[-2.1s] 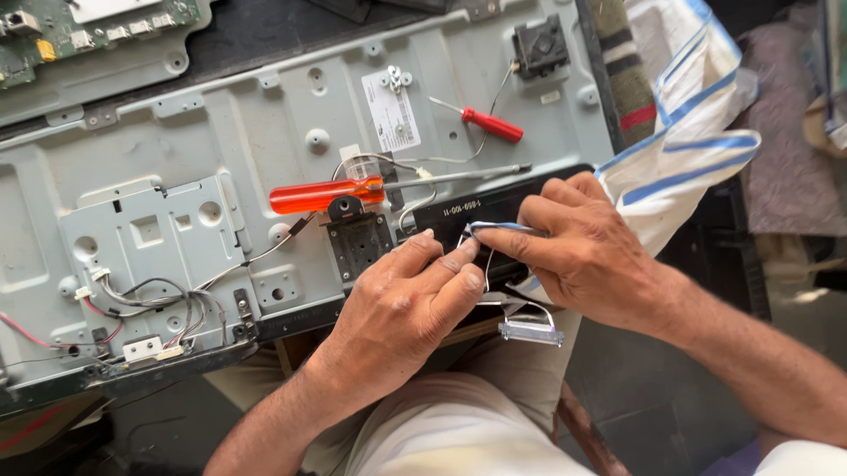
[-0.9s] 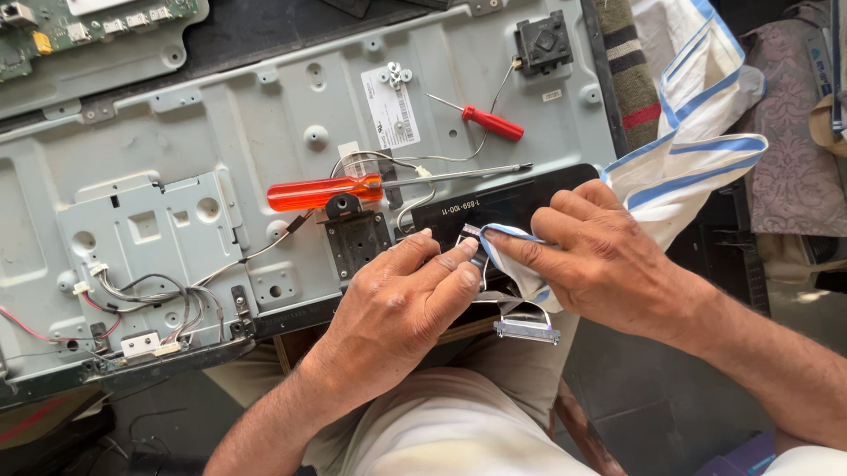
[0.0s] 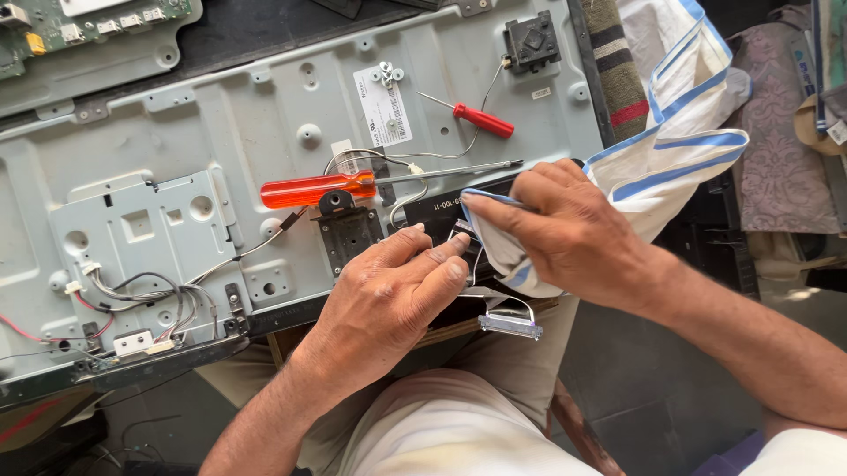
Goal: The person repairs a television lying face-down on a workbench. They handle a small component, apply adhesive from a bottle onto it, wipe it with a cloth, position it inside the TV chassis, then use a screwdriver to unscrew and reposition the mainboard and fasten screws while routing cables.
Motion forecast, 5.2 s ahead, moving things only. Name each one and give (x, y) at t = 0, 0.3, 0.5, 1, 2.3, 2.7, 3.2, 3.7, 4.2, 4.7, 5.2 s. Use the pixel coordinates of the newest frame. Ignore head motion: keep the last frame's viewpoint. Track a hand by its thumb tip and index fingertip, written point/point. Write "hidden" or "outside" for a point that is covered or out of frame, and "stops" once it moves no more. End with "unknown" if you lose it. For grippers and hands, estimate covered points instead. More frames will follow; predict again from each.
white cloth with blue stripes: (659, 152) (660, 151) (660, 152) (662, 150) (678, 220) (718, 288) hidden hidden hidden hidden hidden
flat ribbon cable with connectors: (482, 291) (481, 290) (482, 289) (482, 288) (475, 273) (475, 263) (312, 307) (134, 267) (113, 111) (149, 101) (153, 122)
left hand: (442, 288)/(445, 271) (442, 287)/(446, 273) (443, 286)/(447, 271) (445, 286)/(449, 269) (435, 273)/(442, 266) (434, 272)/(445, 262) (299, 299)/(280, 303) (104, 280)/(72, 289) (43, 147)/outside (146, 151)/(158, 144) (148, 173)/(152, 156)
right hand: (515, 229)/(464, 200) (516, 242)/(461, 215) (516, 232)/(461, 208) (523, 238)/(471, 227) (696, 269)/(698, 244) (639, 347)/(643, 341) (529, 316)/(524, 307) (199, 283)/(220, 276) (165, 147)/(180, 144) (190, 122)/(202, 119) (197, 141)/(201, 140)

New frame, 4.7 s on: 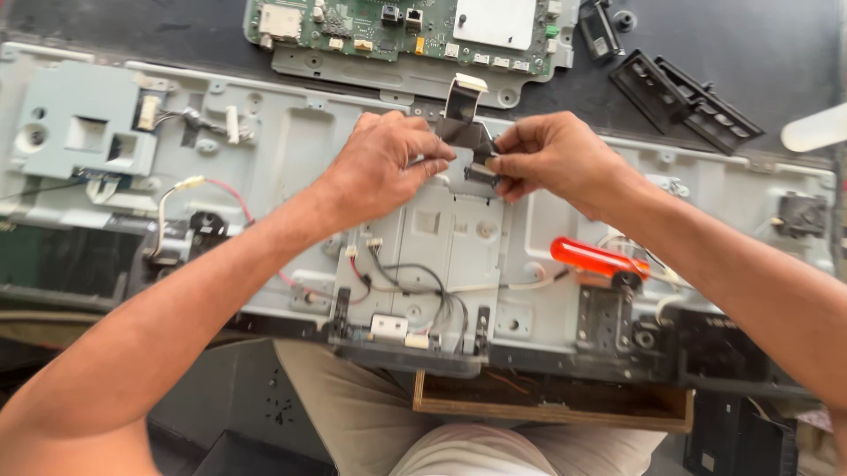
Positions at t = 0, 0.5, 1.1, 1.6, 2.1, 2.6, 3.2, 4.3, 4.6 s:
flat ribbon cable with connectors: (466, 132) (461, 161) (456, 175) (457, 176) (454, 176) (457, 172) (459, 174) (458, 172) (457, 159)
left hand: (443, 170)/(449, 166) (445, 190)/(454, 178) (440, 200)/(456, 183) (441, 202)/(455, 188) (441, 204)/(454, 189) (446, 203)/(454, 190) (450, 204)/(454, 191) (445, 209)/(453, 191) (435, 179)/(430, 168)
right hand: (488, 162)/(486, 160) (487, 179)/(479, 176) (483, 187)/(484, 179) (482, 188)/(483, 178) (482, 188)/(477, 180) (504, 196)/(495, 188) (504, 206)/(495, 201) (505, 207)/(494, 199) (509, 180)/(508, 171)

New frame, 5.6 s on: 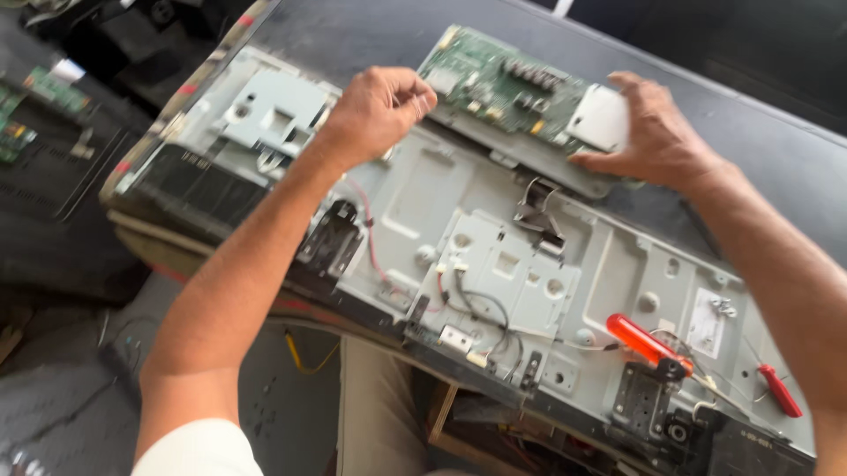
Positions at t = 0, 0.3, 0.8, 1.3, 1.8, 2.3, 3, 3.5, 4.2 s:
green mainboard on metal plate: (519, 100) (529, 106) (571, 164) (505, 206) (512, 215) (531, 219) (488, 222) (497, 233) (506, 237)
large orange-handled screwdriver: (680, 366) (680, 366) (680, 366) (680, 366) (680, 366) (680, 366) (680, 366) (680, 366) (664, 338)
bundle of black and grey wires: (482, 307) (482, 307) (490, 318) (488, 336) (484, 340) (485, 332) (483, 333) (502, 346) (492, 340)
left hand: (434, 100)/(430, 106) (395, 145)/(385, 124) (470, 318)/(490, 286) (451, 321)/(456, 310) (461, 333)/(467, 318) (467, 330)/(471, 308) (465, 335)/(466, 314) (499, 336)/(498, 307) (485, 318)/(471, 315)
right hand: (562, 164)/(602, 60) (578, 160)/(632, 50) (628, 233)/(704, 148) (565, 276)/(612, 199) (574, 294)/(612, 220) (605, 299)/(642, 221) (559, 296)/(590, 225) (552, 304)/(583, 221) (652, 344)/(639, 321)

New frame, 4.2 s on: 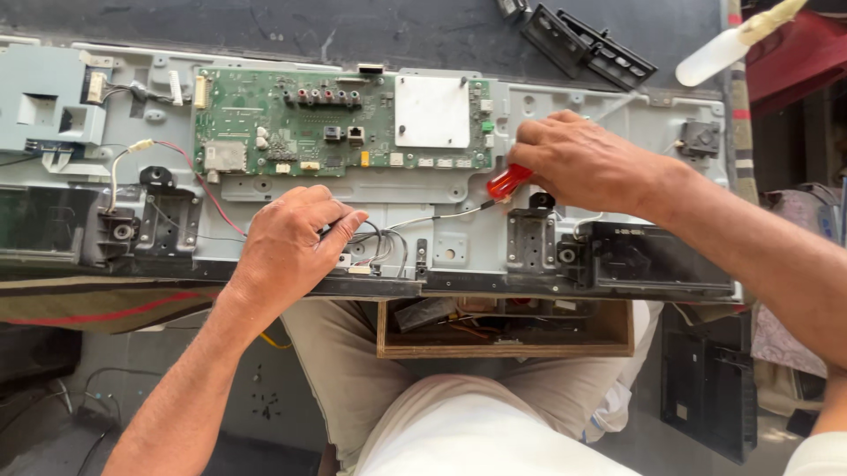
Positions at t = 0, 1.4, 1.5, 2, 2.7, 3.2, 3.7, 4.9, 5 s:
large orange-handled screwdriver: (532, 167) (472, 104) (467, 109) (436, 119) (451, 130) (449, 128) (455, 127) stops
bundle of black and grey wires: (368, 235) (388, 252) (389, 249) (390, 246) (390, 251) (389, 246) (393, 246) (392, 239) (392, 238)
left hand: (361, 218)/(350, 222) (376, 268)/(367, 265) (376, 264)/(367, 258) (376, 259)/(374, 250) (374, 268)/(373, 256) (382, 271)/(373, 246) (405, 303)/(372, 248) (413, 306)/(369, 248) (413, 307)/(369, 247)
right hand: (534, 178)/(519, 162) (447, 170)/(448, 69) (446, 166)/(445, 74) (427, 192)/(415, 61) (441, 201)/(425, 73) (444, 198)/(428, 73) (451, 195)/(436, 74) (456, 188)/(447, 73) (456, 188)/(447, 73)

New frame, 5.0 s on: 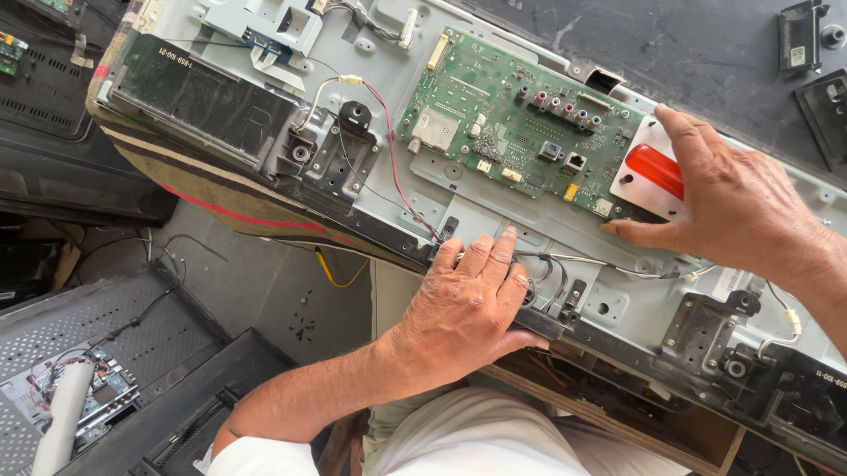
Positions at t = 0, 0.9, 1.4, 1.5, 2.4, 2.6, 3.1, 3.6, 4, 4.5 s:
green mainboard on metal plate: (553, 139) (552, 139) (552, 136) (551, 136) (556, 148) (554, 148) (548, 160) (542, 159) (527, 171) (476, 156)
large orange-handled screwdriver: (678, 181) (677, 180) (675, 180) (675, 180) (743, 184) (734, 193) (732, 212) (746, 217) (800, 239) outside
bundle of black and grey wires: (535, 264) (537, 266) (537, 264) (538, 264) (517, 241) stops
left hand: (536, 349)/(516, 269) (533, 348)/(515, 266) (536, 348)/(515, 267) (534, 348)/(513, 268) (472, 168)/(434, 88) (463, 154)/(427, 82) (454, 156)/(421, 95) (449, 158)/(420, 100) (434, 158)/(405, 109) (391, 163)/(363, 125)
right hand: (619, 237)/(674, 110) (618, 235)/(674, 108) (615, 235)/(667, 108) (614, 236)/(665, 109) (668, 208)/(717, 132) (664, 216)/(699, 146) (666, 231)/(693, 160) (689, 230)/(705, 169) (748, 234)/(744, 196) outside

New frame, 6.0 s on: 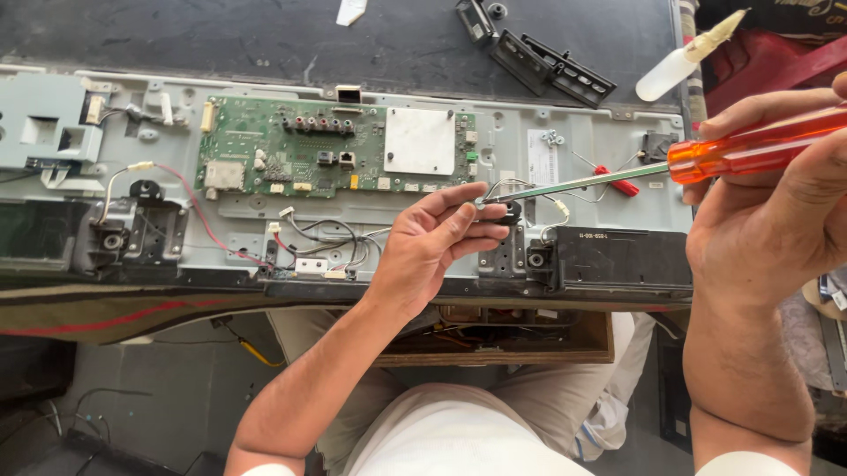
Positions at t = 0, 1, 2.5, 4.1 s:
large orange-handled screwdriver: (695, 161) (701, 179) (558, 75) (537, 73)
left hand: (466, 208)/(485, 189) (489, 230)/(495, 205) (517, 140)/(512, 141) (509, 130)/(525, 115)
right hand: (832, 158)/(783, 128) (846, 182)/(761, 169) (589, 43)/(600, 31) (573, 33)/(578, 31)

